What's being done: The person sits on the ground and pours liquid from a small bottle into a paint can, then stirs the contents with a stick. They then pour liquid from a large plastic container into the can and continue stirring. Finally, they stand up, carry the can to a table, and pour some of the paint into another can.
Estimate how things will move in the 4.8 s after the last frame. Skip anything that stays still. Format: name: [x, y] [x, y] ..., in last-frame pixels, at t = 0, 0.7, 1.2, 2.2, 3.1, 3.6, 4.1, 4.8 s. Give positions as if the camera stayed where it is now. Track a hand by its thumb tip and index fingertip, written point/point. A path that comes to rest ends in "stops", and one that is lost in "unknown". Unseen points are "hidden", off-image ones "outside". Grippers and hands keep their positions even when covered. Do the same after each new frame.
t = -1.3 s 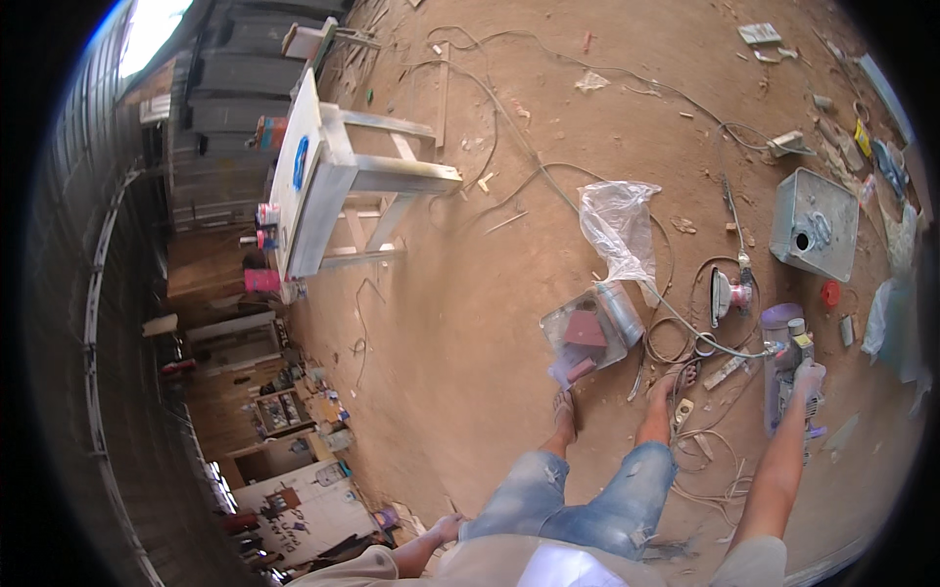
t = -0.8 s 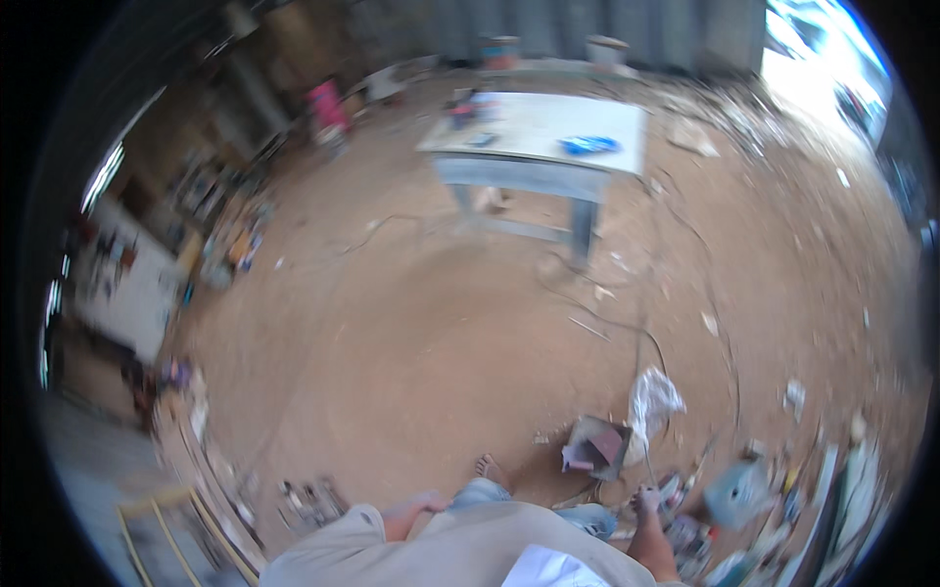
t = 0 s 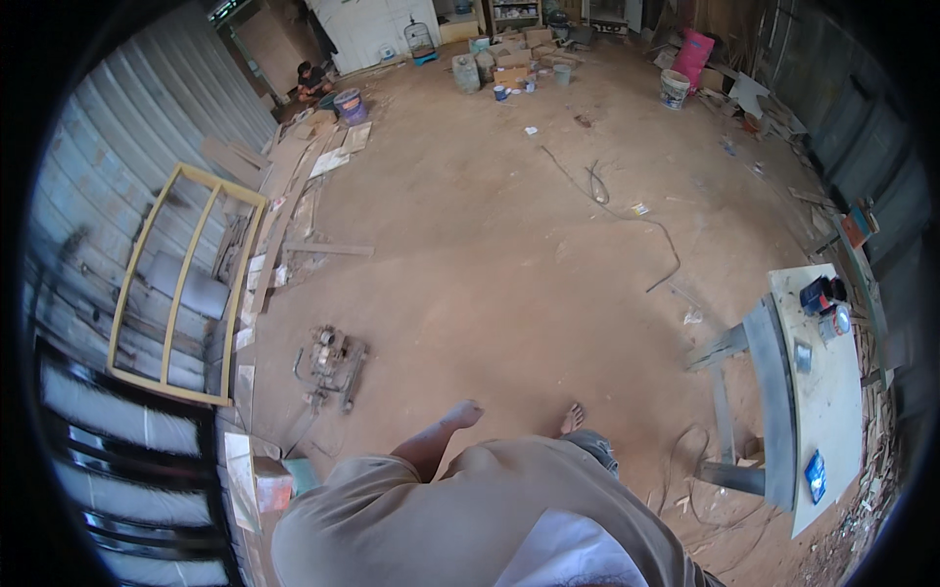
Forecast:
metal spray gun with paint cup: hidden hidden hidden [869, 206] [869, 211] [856, 191] [834, 183] [835, 201]
round gray spray cup lid: hidden hidden hidden hidden [867, 218] [854, 195] hidden hidden
left hand: [483, 412]/[478, 413] [538, 237]/[528, 219] [641, 144]/[638, 146] [793, 162]/[790, 163] [860, 223]/[864, 230] [841, 193]/[844, 203] [825, 206]/[825, 211] [826, 234]/[823, 239]
right hand: [610, 479]/[606, 483] [697, 313]/[693, 319] [734, 284]/[732, 289] [774, 269]/[770, 267] [861, 215]/[871, 228] [847, 189]/[856, 196] [830, 188]/[839, 197] [836, 209]/[840, 217]

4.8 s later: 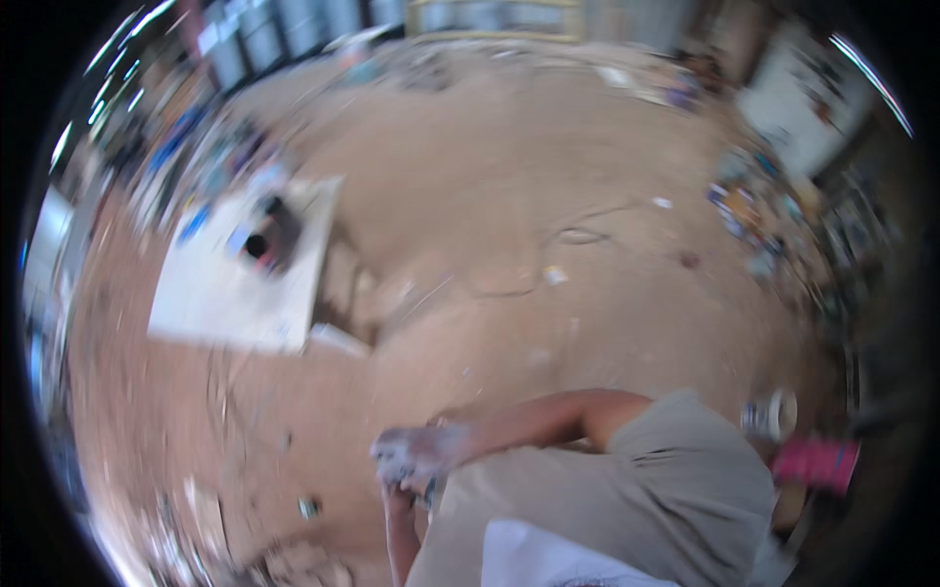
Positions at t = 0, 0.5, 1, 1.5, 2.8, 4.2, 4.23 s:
metal spray gun with paint cup: [419, 487] [365, 476] [368, 494] [371, 485] [367, 495] [353, 501] [353, 501]
open black paint can with red label: [261, 248] [261, 248] [261, 248] [266, 237] [270, 248] [310, 507] [310, 509]
left hand: [400, 470]/[398, 461] [378, 486]/[369, 482] [382, 505]/[380, 506] stops
right hand: [408, 488]/[382, 475] [303, 330]/[299, 312] [298, 217]/[292, 196] [282, 263]/[263, 226] [285, 273]/[298, 220] [339, 466]/[285, 485] [339, 467]/[285, 487]

